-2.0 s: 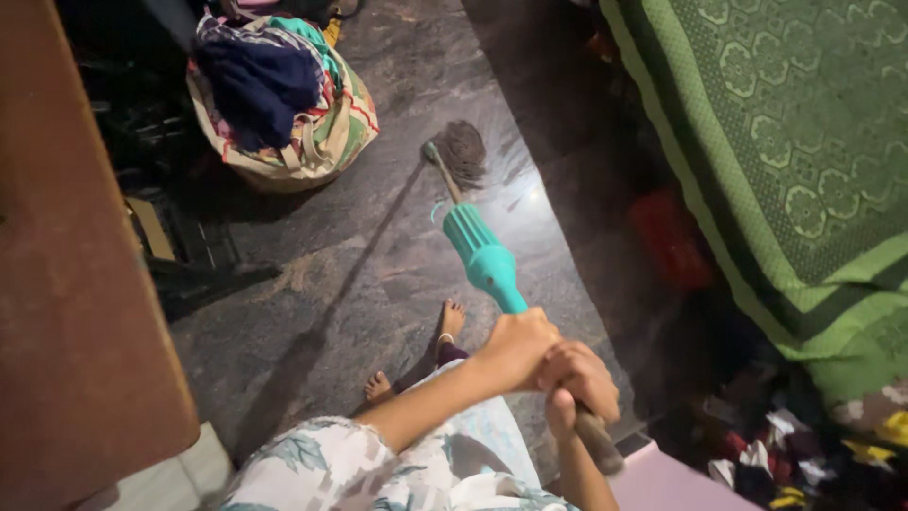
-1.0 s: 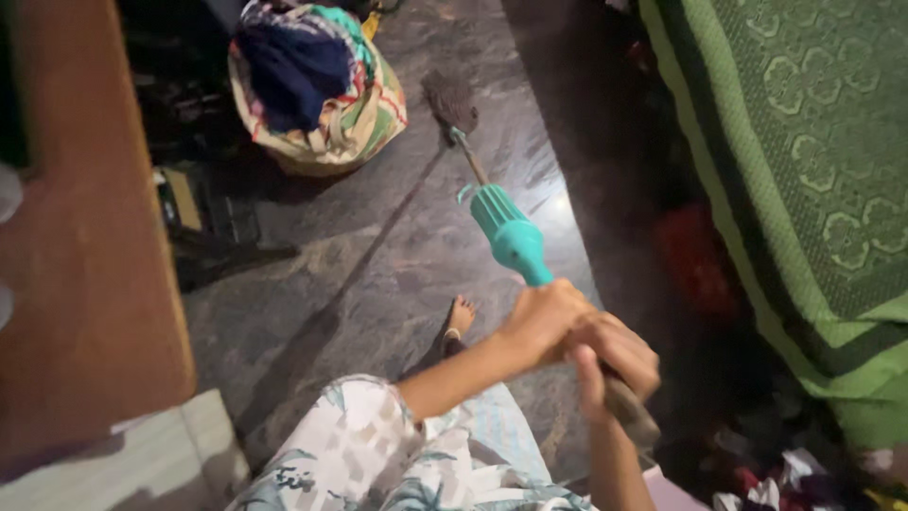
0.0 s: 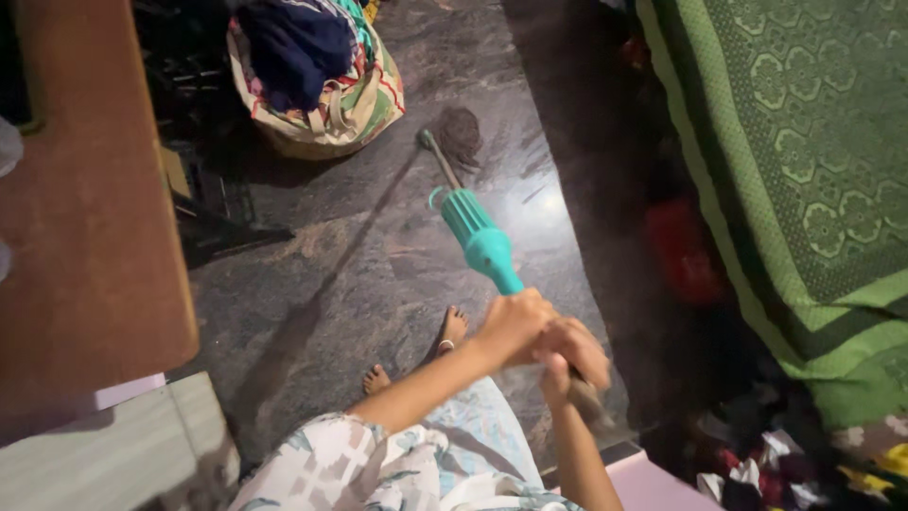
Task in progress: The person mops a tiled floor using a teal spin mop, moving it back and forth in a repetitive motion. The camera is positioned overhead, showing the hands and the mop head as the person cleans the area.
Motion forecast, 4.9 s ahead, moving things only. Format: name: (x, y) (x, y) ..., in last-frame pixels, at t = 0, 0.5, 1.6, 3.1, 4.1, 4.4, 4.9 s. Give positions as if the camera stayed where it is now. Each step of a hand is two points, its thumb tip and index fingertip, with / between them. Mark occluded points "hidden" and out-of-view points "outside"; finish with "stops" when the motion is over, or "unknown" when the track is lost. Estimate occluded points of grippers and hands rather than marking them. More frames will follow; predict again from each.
teal mop with wooden handle: (488, 248) (472, 174) (491, 364) (517, 479) (611, 250) (605, 333) (528, 488)
left hand: (546, 343)/(544, 332) (505, 250)/(503, 251) (513, 481)/(504, 472) outside (593, 315)/(577, 307) (583, 420)/(589, 415) outside
right hand: (553, 354)/(549, 356) (494, 256)/(498, 261) outside outside (557, 307)/(569, 318) (579, 425)/(590, 449) outside

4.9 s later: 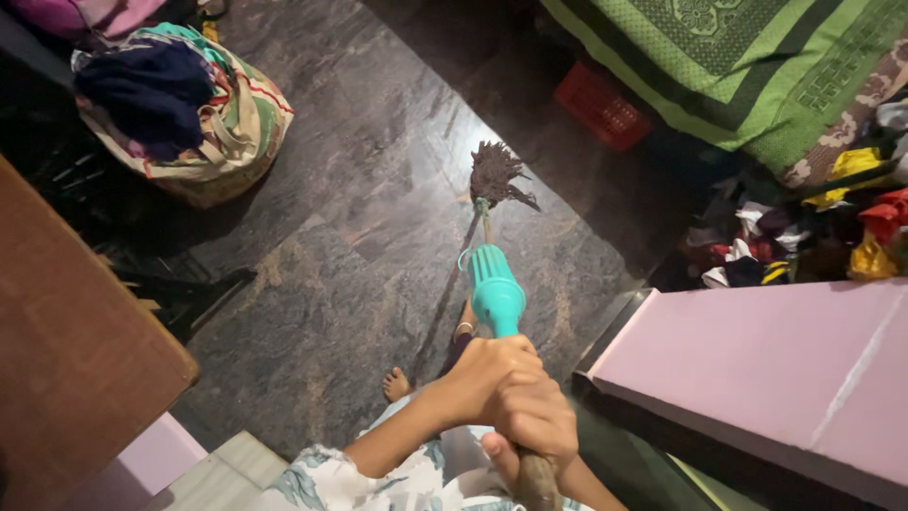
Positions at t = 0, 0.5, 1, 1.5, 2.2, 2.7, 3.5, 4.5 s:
teal mop with wooden handle: (498, 298) (525, 223) (547, 120) (520, 215) (495, 332) (549, 201) (506, 366) (593, 227)
left hand: (532, 408)/(527, 394) (540, 325)/(539, 316) (541, 196)/(540, 190) (519, 302)/(512, 299) (480, 409)/(447, 409) (533, 278)/(516, 270) (474, 453)/(469, 444) (557, 293)/(551, 285)
right hand: (479, 436)/(508, 441) (514, 331)/(533, 338) (522, 175)/(537, 181) (472, 301)/(487, 308) (369, 455)/(406, 454) (468, 269)/(488, 279) (397, 509)/outside (524, 269)/(550, 294)

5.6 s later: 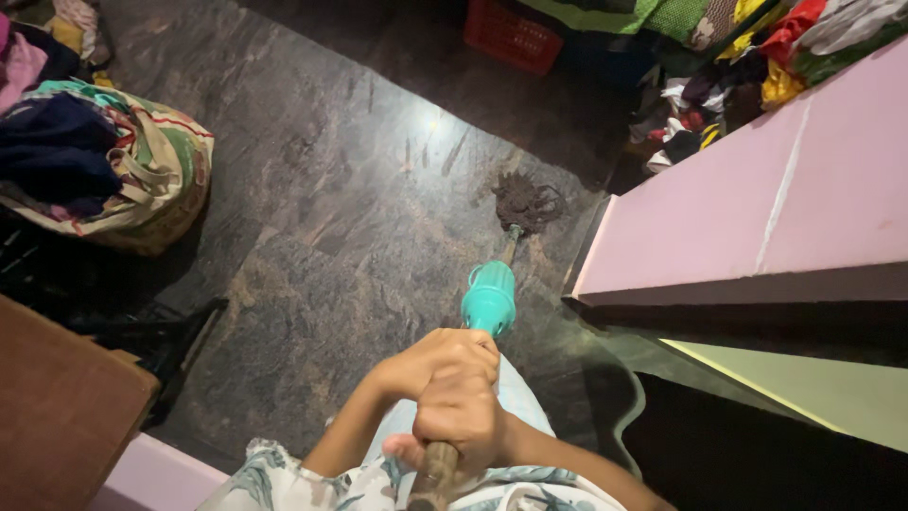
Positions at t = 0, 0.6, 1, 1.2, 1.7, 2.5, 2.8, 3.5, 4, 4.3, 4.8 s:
teal mop with wooden handle: (488, 307) (540, 131) (539, 111) (536, 156) (508, 309) (350, 310) (255, 363) (326, 425) (302, 332) (239, 290) (212, 295)
left hand: (477, 405)/(485, 392) (528, 221)/(525, 212) (491, 167)/(512, 165) (529, 227)/(520, 209) (523, 392)/(505, 386) (464, 311)/(455, 304) (396, 304)/(391, 316) (471, 379)/(455, 368) (427, 293)/(422, 288) (355, 251)/(353, 246) (337, 244)/(336, 243)
right hand: (388, 447)/(439, 440) (454, 189)/(492, 205) (448, 172)/(466, 176) (458, 227)/(483, 235) (424, 445)/(467, 443) outside/(336, 437) outside/(385, 490) (493, 506)/(522, 491) (455, 301)/(477, 315) (349, 235)/(380, 246) (294, 261)/(336, 269)

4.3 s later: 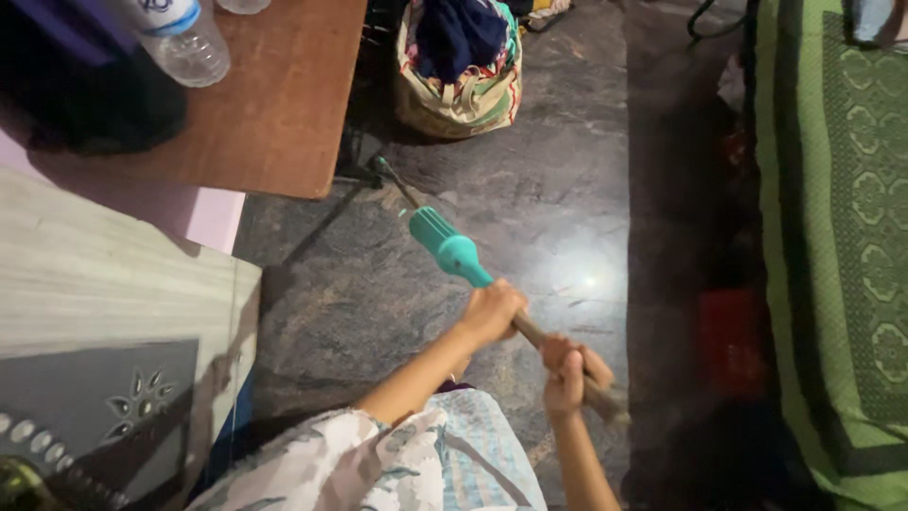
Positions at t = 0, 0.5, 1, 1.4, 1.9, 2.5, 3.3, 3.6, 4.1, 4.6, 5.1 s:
teal mop with wooden handle: (457, 254) (478, 263) (445, 397) (467, 361) (538, 251) (535, 298) (501, 246) (557, 192) (610, 169) (605, 187) (562, 230)
left hand: (514, 320)/(519, 317) (540, 325)/(540, 323) (515, 505)/(497, 496) (508, 442)/(498, 438) (560, 319)/(552, 316) (555, 390)/(537, 383) (510, 334)/(491, 329) (540, 266)/(528, 263) (587, 236)/(573, 226) (586, 260)/(571, 253) (567, 335)/(546, 321)
right hand: (579, 353)/(571, 373) (592, 363)/(580, 381) outside outside (579, 349)/(571, 365) (566, 441)/(571, 465) (441, 363)/(469, 387) (478, 274)/(505, 290) (552, 236)/(573, 249) (567, 258)/(585, 281) (580, 356)/(578, 371)

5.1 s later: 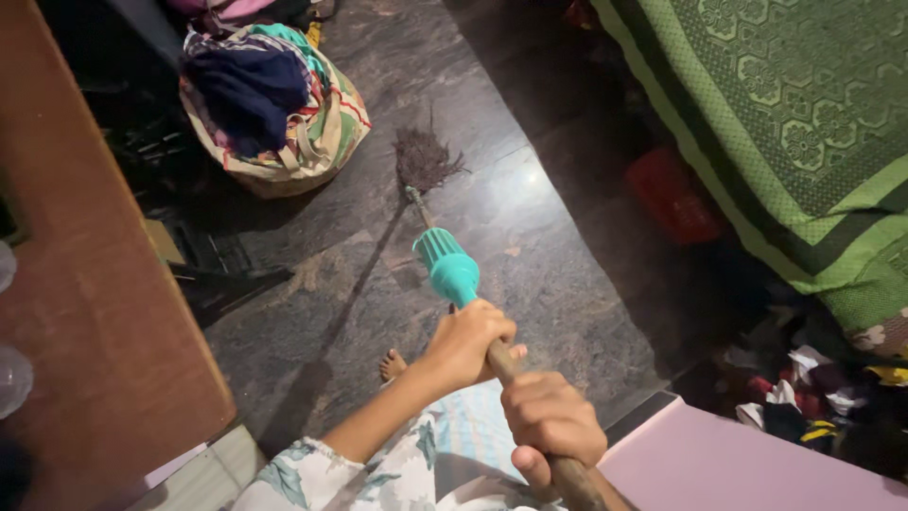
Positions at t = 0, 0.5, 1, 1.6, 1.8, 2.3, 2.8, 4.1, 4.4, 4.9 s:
teal mop with wooden handle: (454, 274) (456, 209) (433, 93) (457, 142) (439, 121) (411, 51) outside (487, 47) outside (534, 13)
left hand: (525, 354)/(499, 350) (519, 304)/(512, 295) (479, 158)/(477, 163) (524, 212)/(507, 221) (498, 202)/(483, 210) (437, 133)/(428, 140) (481, 77)/(469, 77) (503, 131)/(487, 136) (525, 38)/(521, 31) (535, 86)/(522, 86)
right hand: (518, 457)/(532, 451) (518, 328)/(521, 329) (472, 137)/(475, 152) (497, 220)/(512, 230) (448, 201)/(477, 217) (378, 147)/(403, 148) (449, 76)/(452, 72) (434, 112)/(464, 125) (475, 52)/(490, 56) (490, 74)/(497, 76)

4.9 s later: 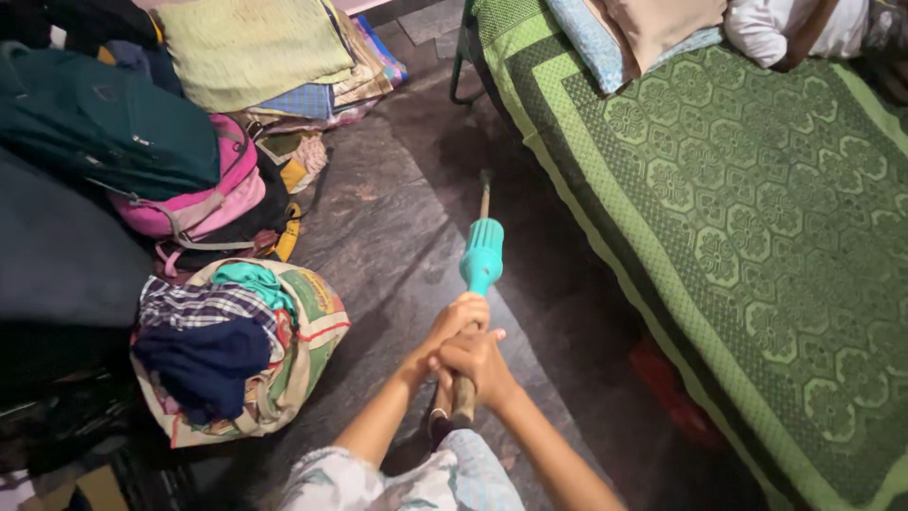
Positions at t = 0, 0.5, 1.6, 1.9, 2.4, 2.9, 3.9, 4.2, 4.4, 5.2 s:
teal mop with wooden handle: (481, 265) (407, 507) (530, 300) (504, 349) outside outside outside outside outside outside
left hand: (493, 330)/(479, 327) outside (538, 369)/(520, 365) (517, 415)/(496, 408) outside outside outside outside outside outside
right hand: (433, 365)/(441, 366) outside (479, 393)/(492, 401) (448, 454)/(476, 467) outside outside outside outside outside outside

